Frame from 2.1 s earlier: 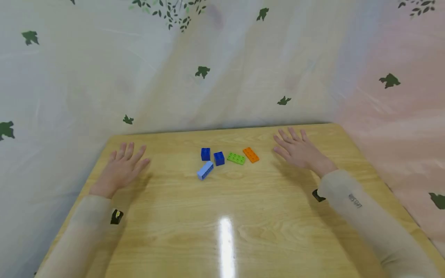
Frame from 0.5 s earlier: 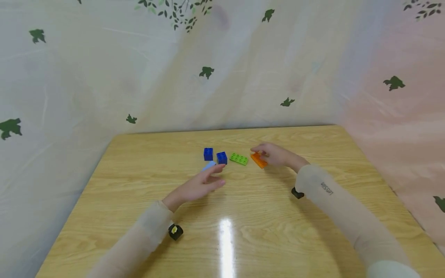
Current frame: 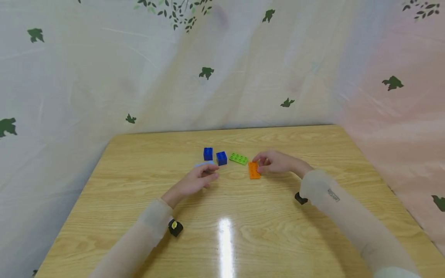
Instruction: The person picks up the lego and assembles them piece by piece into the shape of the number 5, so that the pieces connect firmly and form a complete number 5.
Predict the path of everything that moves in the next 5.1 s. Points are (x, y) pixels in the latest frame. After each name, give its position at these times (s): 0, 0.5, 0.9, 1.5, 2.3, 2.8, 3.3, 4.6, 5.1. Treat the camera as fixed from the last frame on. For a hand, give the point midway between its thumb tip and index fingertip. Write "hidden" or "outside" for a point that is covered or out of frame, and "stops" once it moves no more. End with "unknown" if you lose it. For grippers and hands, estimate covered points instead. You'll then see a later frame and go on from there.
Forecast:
orange flat lego plate: (254, 170) (245, 179) (235, 178) (230, 179) stops
right hand: (256, 167) (247, 174) (241, 176) (235, 176) (235, 175) (234, 172) (225, 151) (224, 157) (227, 157)

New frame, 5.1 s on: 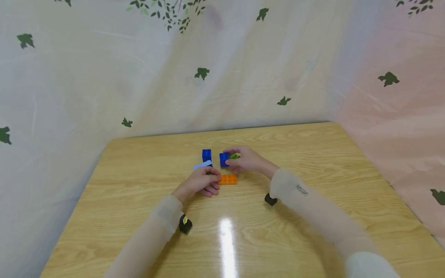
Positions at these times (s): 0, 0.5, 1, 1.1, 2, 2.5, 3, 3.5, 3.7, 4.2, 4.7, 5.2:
dark blue square lego brick: (225, 160) (232, 167) (233, 173) (233, 174) stops
left hand: (222, 177) (222, 177) (221, 177) (222, 177) (221, 177) (221, 176) (220, 176) (220, 176) (220, 176) (220, 175) (217, 174) (198, 165)
right hand: (225, 157) (233, 164) (234, 171) stops

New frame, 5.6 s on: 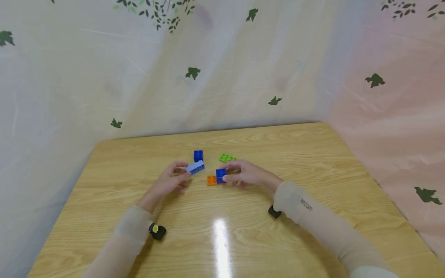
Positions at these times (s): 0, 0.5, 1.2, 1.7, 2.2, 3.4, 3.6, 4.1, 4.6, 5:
light blue long lego brick: (195, 168) (195, 168) (196, 168) (196, 170) (197, 169) (212, 165) (214, 168) stops
left hand: (190, 169) (189, 168) (191, 169) (192, 171) (193, 172) (207, 166) (209, 169) (210, 171) stops

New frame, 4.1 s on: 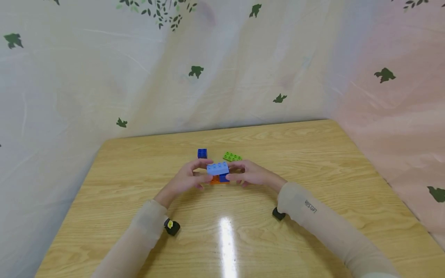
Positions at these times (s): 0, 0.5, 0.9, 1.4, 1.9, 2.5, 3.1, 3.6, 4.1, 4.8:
left hand: (213, 169) (216, 170) (216, 170) (215, 170) (217, 168) (219, 170) (219, 170) (219, 170) (219, 170) (207, 152)

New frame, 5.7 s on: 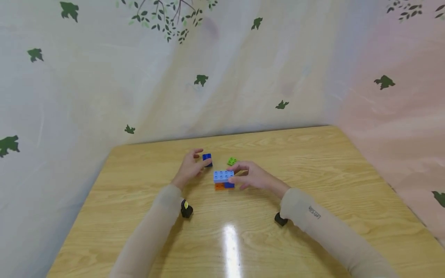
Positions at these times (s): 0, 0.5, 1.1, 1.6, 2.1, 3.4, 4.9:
dark blue square lego brick: (207, 159) (208, 158) (208, 160) (208, 159) (205, 159) (217, 170) (217, 170)
left hand: (208, 155) (210, 160) (210, 161) (211, 162) (208, 160) (220, 172) (221, 171)

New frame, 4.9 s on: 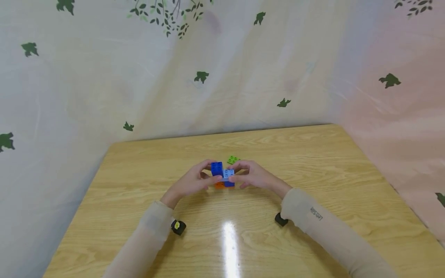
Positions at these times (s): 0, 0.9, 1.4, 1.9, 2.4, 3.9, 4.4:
right hand: (230, 175) (230, 175) (229, 175) (230, 175) (229, 175) (237, 162) (237, 163)

